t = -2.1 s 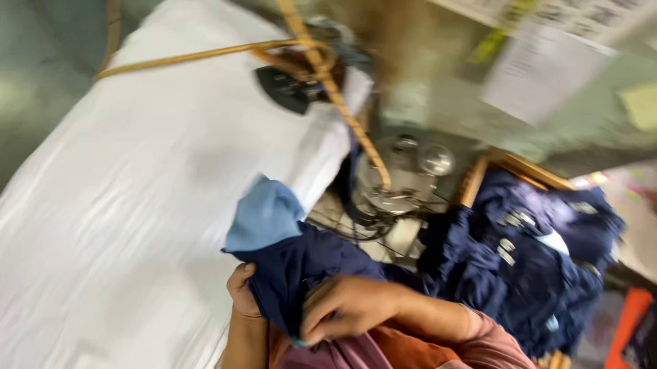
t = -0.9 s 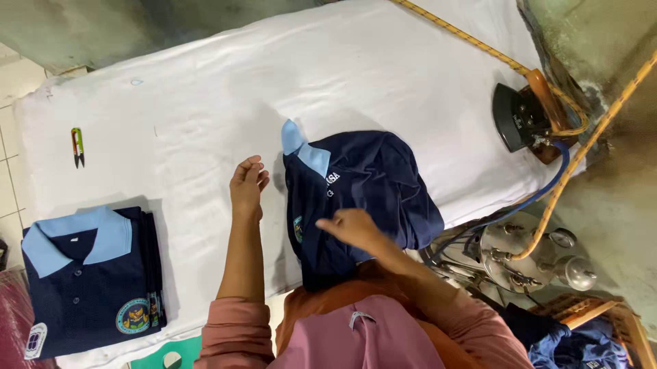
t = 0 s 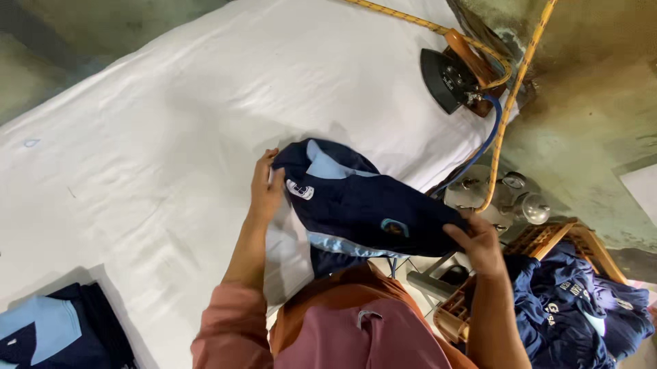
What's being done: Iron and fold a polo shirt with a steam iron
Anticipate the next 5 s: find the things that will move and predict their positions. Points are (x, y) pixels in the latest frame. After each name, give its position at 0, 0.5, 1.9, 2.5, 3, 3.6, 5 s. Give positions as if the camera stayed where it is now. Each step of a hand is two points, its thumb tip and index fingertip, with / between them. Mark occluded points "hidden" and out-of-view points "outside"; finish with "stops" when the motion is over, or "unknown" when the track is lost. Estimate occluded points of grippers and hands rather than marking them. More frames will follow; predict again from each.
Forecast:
navy polo shirt with light blue collar and stripe: (354, 213) (352, 217) (295, 158) (304, 170) (302, 183) (304, 172) (308, 198)
left hand: (285, 173)/(280, 167) (138, 239)/(130, 249) (193, 223)/(178, 229) (224, 226)/(216, 233) (197, 261)/(205, 261) (238, 253)/(237, 272) (246, 299)/(238, 298)
right hand: (443, 233)/(449, 220) (546, 120)/(537, 107) (300, 152)/(298, 152) (344, 150)/(346, 155) (317, 170)/(315, 169) (416, 160)/(423, 153) (436, 185)/(435, 186)

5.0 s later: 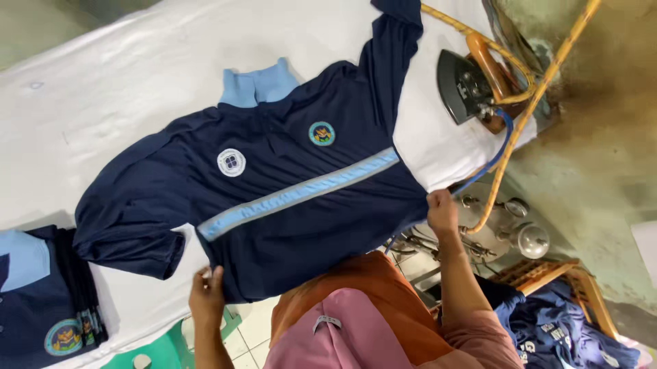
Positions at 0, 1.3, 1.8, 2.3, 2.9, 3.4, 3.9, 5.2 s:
navy polo shirt with light blue collar and stripe: (293, 184) (275, 178) (241, 129) (265, 137) (263, 140) (267, 148) (270, 137) (269, 136)
left hand: (214, 271)/(209, 268) (77, 254)/(76, 238) (17, 102)/(4, 82) (130, 101)/(121, 95) (177, 197)/(174, 207) (164, 198)/(152, 207) (258, 133)/(254, 123) (375, 140)/(378, 110)
right hand: (430, 196)/(429, 196) (413, 101)/(421, 84) outside (335, 24)/(337, 19) (372, 126)/(373, 131) (378, 116)/(389, 120) (371, 118)/(384, 118) (379, 128)/(386, 133)

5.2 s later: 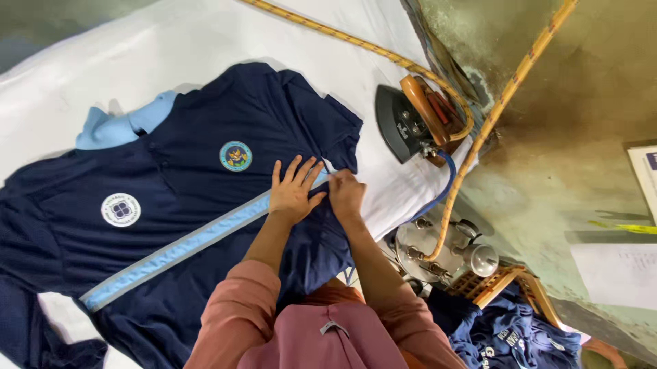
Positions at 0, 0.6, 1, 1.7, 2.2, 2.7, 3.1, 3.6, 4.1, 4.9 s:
navy polo shirt with light blue collar and stripe: (200, 215) (198, 224) (203, 224) (202, 223) (196, 224) (196, 224) (196, 224) (196, 224) (196, 224) (215, 225)
black steam iron with wooden handle: (409, 121) (409, 121) (409, 121) (409, 121) (409, 121) (409, 121) (408, 120) (369, 182) (317, 199) (265, 213)
left hand: (323, 194)/(322, 163) (255, 202)/(255, 181) (97, 294)/(81, 312) (75, 301)/(29, 304) (308, 194)/(315, 180) (310, 182)/(323, 172) (307, 175)/(326, 170) (305, 164)/(324, 171) (283, 150)/(299, 150) (88, 301)/(80, 315)
right hand: (327, 175)/(335, 178) (309, 196)/(318, 168) (310, 193)/(320, 164) (310, 197)/(321, 166) (312, 196)/(319, 166) (333, 186)/(339, 159) (414, 115)/(433, 92) (378, 192)/(383, 143) (329, 203)/(321, 183) (277, 220)/(264, 209)

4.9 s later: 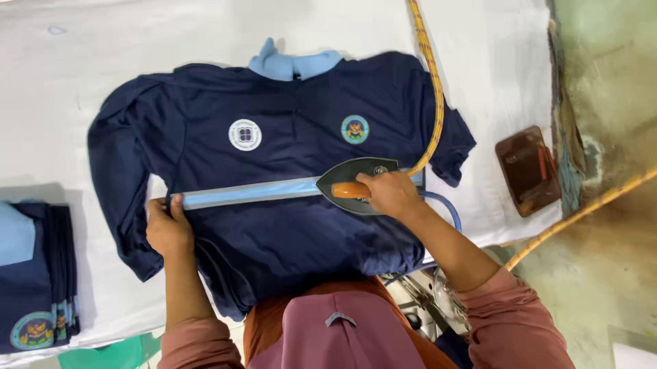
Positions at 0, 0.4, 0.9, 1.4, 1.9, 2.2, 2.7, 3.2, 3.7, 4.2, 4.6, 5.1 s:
navy polo shirt with light blue collar and stripe: (298, 179) (299, 177) (292, 176) (290, 174) (293, 174) (298, 174) (299, 179) (299, 179) (299, 175) (312, 237) (309, 244) (306, 229)
black steam iron with wooden handle: (357, 187) (314, 188) (253, 192) (204, 197) (357, 174) (420, 174) (458, 203) (530, 171) (527, 165) stops
left hand: (178, 195)/(166, 205) (176, 193)/(168, 200) (175, 193)/(169, 197) (126, 206)/(138, 199) (189, 211)/(172, 197) (188, 212)/(174, 196) (219, 267)/(203, 254) (201, 249)/(180, 234) (179, 184)/(162, 194) (202, 295)/(185, 297) (207, 207)/(201, 206) (258, 173)/(255, 159)
right hand: (368, 197)/(360, 182) (322, 198)/(315, 184) (259, 202)/(248, 183) (208, 200)/(204, 193) (367, 179)/(363, 173) (431, 181)/(431, 172) (464, 212)/(472, 181) (531, 162)/(595, 140) (452, 179)/(460, 178) (422, 228)/(432, 229) (320, 170)/(320, 164) (320, 168)/(319, 158)

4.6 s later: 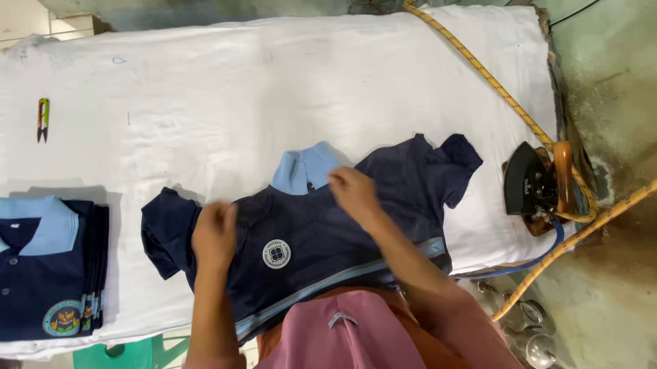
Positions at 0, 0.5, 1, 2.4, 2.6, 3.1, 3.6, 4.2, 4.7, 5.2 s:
navy polo shirt with light blue collar and stripe: (323, 251) (321, 239) (338, 248) (329, 253) (328, 253) (330, 251) (335, 255) (328, 256) (332, 256) (325, 247)
left hand: (232, 211)/(226, 211) (279, 182)/(277, 170) (336, 224)/(339, 194) (297, 216)/(303, 219) (290, 206)/(298, 207) (298, 197)/(302, 195) (296, 202)/(295, 195) (287, 186)/(286, 175) (303, 204)/(283, 183) (268, 195)/(267, 188)
right hand: (336, 182)/(336, 177) (335, 184)/(335, 175) (362, 225)/(362, 219) (330, 209)/(341, 210) (323, 225)/(330, 220) (319, 263)/(322, 263) (326, 182)/(320, 166) (308, 226)/(320, 230) (317, 204)/(328, 191) (340, 168)/(343, 167)

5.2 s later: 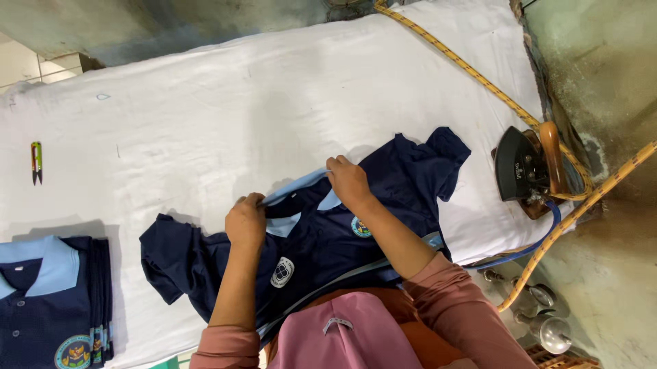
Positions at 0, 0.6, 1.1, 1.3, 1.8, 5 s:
navy polo shirt with light blue collar and stripe: (323, 251) (325, 249) (331, 256) (341, 267) (333, 271) (404, 129)
left hand: (261, 207)/(259, 200) (246, 228)/(239, 220) (213, 264)/(206, 256) (218, 281)/(211, 275) (211, 302)/(208, 301) outside
right hand: (329, 171)/(331, 170) (353, 170)/(346, 165) (418, 201)/(415, 200) (420, 236)/(411, 232) (408, 233)/(402, 225) (449, 342)/(439, 338)

